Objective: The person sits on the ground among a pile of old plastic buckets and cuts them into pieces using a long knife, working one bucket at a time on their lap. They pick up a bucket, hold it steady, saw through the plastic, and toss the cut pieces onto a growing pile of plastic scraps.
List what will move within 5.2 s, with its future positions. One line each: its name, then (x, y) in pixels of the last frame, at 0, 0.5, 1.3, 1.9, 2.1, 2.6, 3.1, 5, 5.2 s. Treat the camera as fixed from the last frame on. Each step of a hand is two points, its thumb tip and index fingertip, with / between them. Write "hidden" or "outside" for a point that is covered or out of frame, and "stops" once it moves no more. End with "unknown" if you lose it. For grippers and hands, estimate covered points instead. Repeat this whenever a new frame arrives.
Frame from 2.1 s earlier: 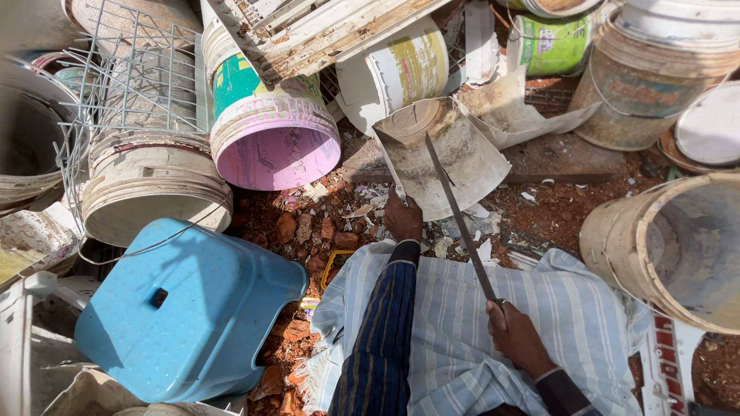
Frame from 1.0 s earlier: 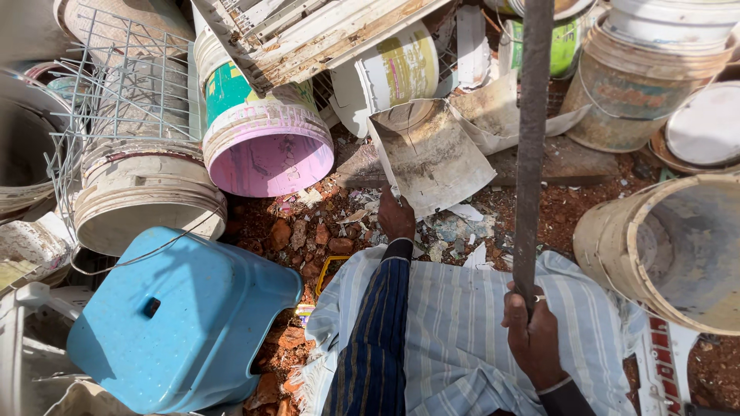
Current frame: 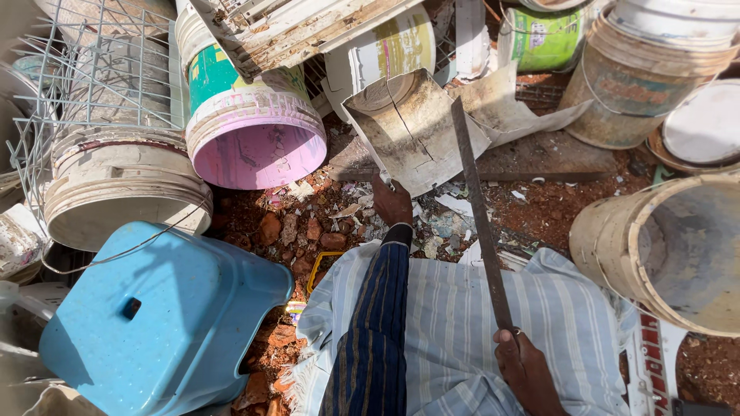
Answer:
long machete knife: (482, 220) (489, 204) (649, 184) (553, 185) (533, 238) (543, 247) (530, 242) hidden (513, 224)
dirty beige bucket section with base: (414, 133) (414, 125) (420, 127) (401, 172) (389, 181) (446, 148) (437, 188) outside outside
left hand: (392, 180)/(382, 175) (396, 169)/(379, 162) (392, 169)/(377, 168) (383, 202)/(365, 208) (388, 220)/(377, 217) (448, 183)/(459, 191) (419, 214)/(417, 209) (185, 234)/(181, 209) (374, 192)/(369, 181)
right hand: (504, 333)/(496, 345) (507, 315)/(503, 329) (554, 336)/(541, 335) (545, 337)/(538, 342) (540, 343)/(527, 358) (535, 350)/(520, 364) (527, 337)/(516, 350) unknown

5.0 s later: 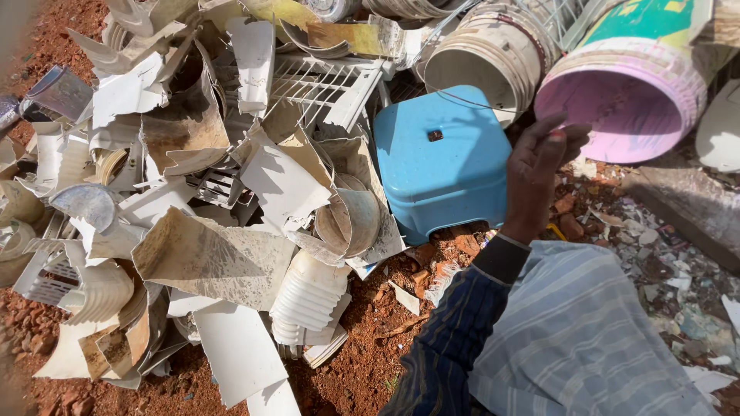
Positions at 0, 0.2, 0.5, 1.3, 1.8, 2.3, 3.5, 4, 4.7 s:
left hand: (553, 140)/(557, 123) (697, 253)/(699, 240) outside outside outside outside outside outside outside

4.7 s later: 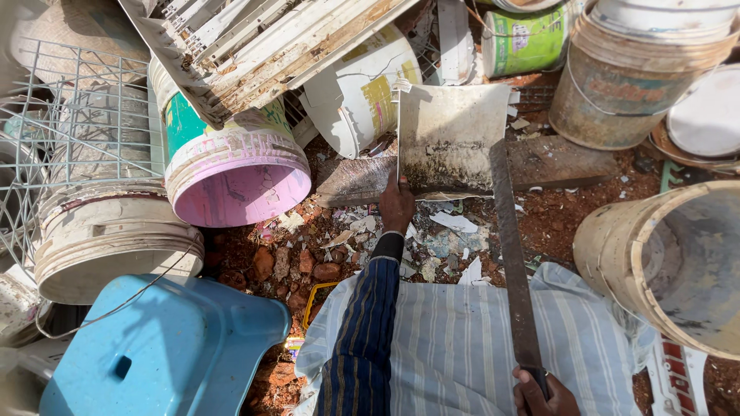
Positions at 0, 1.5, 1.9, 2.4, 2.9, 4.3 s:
long machete knife: (512, 260) (549, 244) (544, 241) (481, 206) (453, 184) (470, 174)
curved white bucket section with rim: (451, 139) (437, 188) (434, 188) (447, 167) (456, 164) (467, 169)
left hand: (403, 179)/(398, 164) (399, 214)/(356, 203) (407, 251)/(391, 238) (403, 204)/(392, 195) (419, 200)/(407, 189) (414, 191)/(404, 191)
right hand: (521, 366)/(519, 376) (529, 365)/(523, 363) (529, 360)/(524, 357) (495, 311)/(496, 308) (479, 260)/(491, 270) (495, 244)/(506, 252)

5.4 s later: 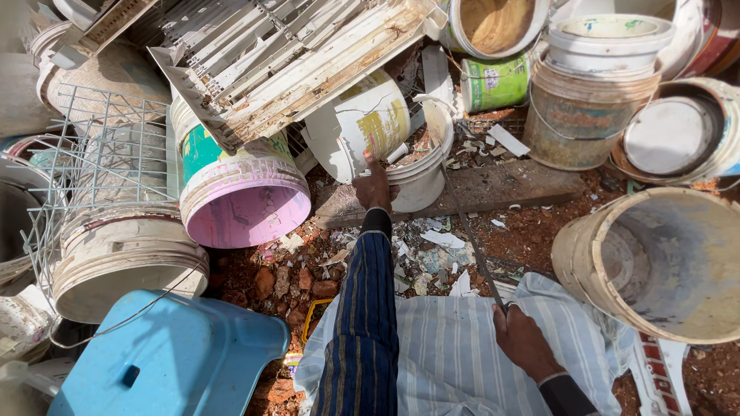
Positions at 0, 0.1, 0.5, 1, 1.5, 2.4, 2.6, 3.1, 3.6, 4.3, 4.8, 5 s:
long machete knife: (474, 248) (464, 223) (459, 221) (446, 201) (464, 220) (466, 233) (475, 235) (464, 233) (472, 243) (472, 257) (490, 276) (481, 270)
curved white bucket section with rim: (419, 168) (418, 171) (420, 168) (415, 169) (414, 164) (418, 169) (419, 166) (419, 171) (419, 172) (416, 178) (421, 181) (416, 185)
left hand: (371, 156)/(364, 182) (373, 154)/(350, 166) (405, 156)/(394, 152) (397, 152)/(386, 150) (398, 144)/(385, 141) (398, 145)/(387, 142) (399, 142)/(388, 138) (402, 143)/(390, 138) (404, 147)/(393, 137) (399, 151)/(387, 140) (403, 154)/(392, 144) (400, 164)/(389, 149)
right hand: (497, 310)/(509, 325) (490, 311)/(501, 325) (484, 305)/(496, 320) (486, 313)/(497, 315) (513, 317)/(523, 319) (511, 334)/(524, 341) (512, 341)/(519, 342) (507, 332)/(519, 339) (515, 335)/(528, 346) (508, 352)/(522, 369) (526, 347)/(540, 358) (517, 365)/(524, 393)

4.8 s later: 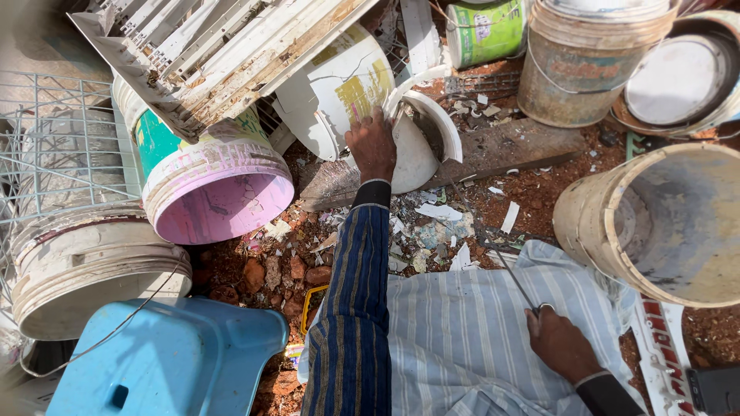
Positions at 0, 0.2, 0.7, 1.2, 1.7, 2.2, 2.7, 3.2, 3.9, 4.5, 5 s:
long machete knife: (488, 243) (479, 238) (509, 253) (498, 250) (491, 252) (491, 267) (499, 254) (503, 246) (511, 238) (489, 201) (471, 217)
curved white bucket section with rim: (412, 148) (407, 153) (400, 177) outside hidden hidden hidden hidden hidden hidden hidden
white bucket with olive-yellow label: (335, 90) (335, 90) (335, 90) (335, 90) (335, 90) (341, 94) (393, 120) (387, 123) (362, 138) (379, 138) (393, 124)
left hand: (390, 119)/(376, 108) (388, 130)/(374, 115) (378, 173)/(367, 157) outside (338, 202)/(334, 193) (376, 122)/(362, 121) (359, 142)/(352, 137) (313, 179)/(319, 177) (309, 195)/(310, 194) (316, 132)/(308, 131) (331, 96)/(316, 76)
right hand: (528, 312)/(542, 321) (520, 331)/(527, 356) (521, 334)/(517, 349) (509, 318)/(504, 326) (508, 319)/(503, 328) (499, 344)/(498, 349) (505, 329)/(500, 342) (502, 331)/(499, 341) (514, 317)/(504, 333) (506, 319)/(508, 319) (510, 324)/(515, 320)

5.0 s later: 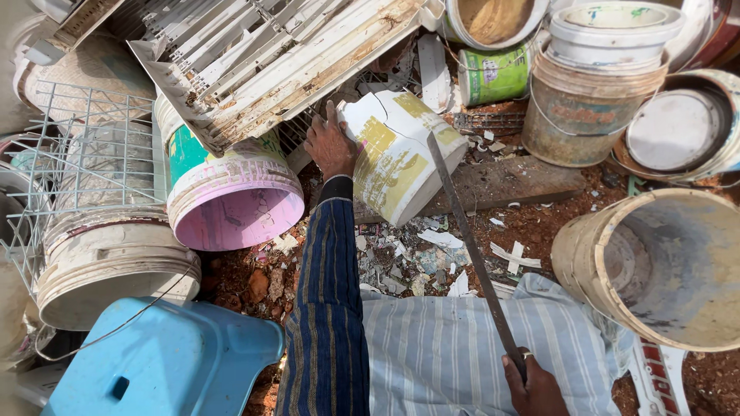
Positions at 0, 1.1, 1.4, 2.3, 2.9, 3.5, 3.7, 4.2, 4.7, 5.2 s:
long machete knife: (472, 248) (463, 210) (668, 305) (464, 219) (457, 207) (476, 208) (489, 216) (464, 205) (477, 216) (591, 136)
white bucket with olive-yellow label: (400, 155) (397, 141) (399, 141) (399, 149) (389, 154) (392, 148) (390, 141) (393, 160) stops
left hand: (346, 126)/(334, 109) (389, 154)/(394, 126) (387, 154)/(394, 126) (414, 147)/(410, 131) (407, 135)/(399, 132) (419, 135)/(414, 131) (426, 147)/(422, 133) (414, 142)/(406, 133) (402, 142)/(400, 136) (399, 135)/(397, 133)
right hand: (505, 359)/(511, 356) (493, 316)/(500, 326) (607, 314)/(585, 289) (486, 314)/(497, 330) (482, 308)/(496, 326) (503, 301)/(511, 321) (521, 311)/(530, 333) (489, 298)/(503, 315) (516, 319)/(530, 331) (536, 298)/(525, 298)

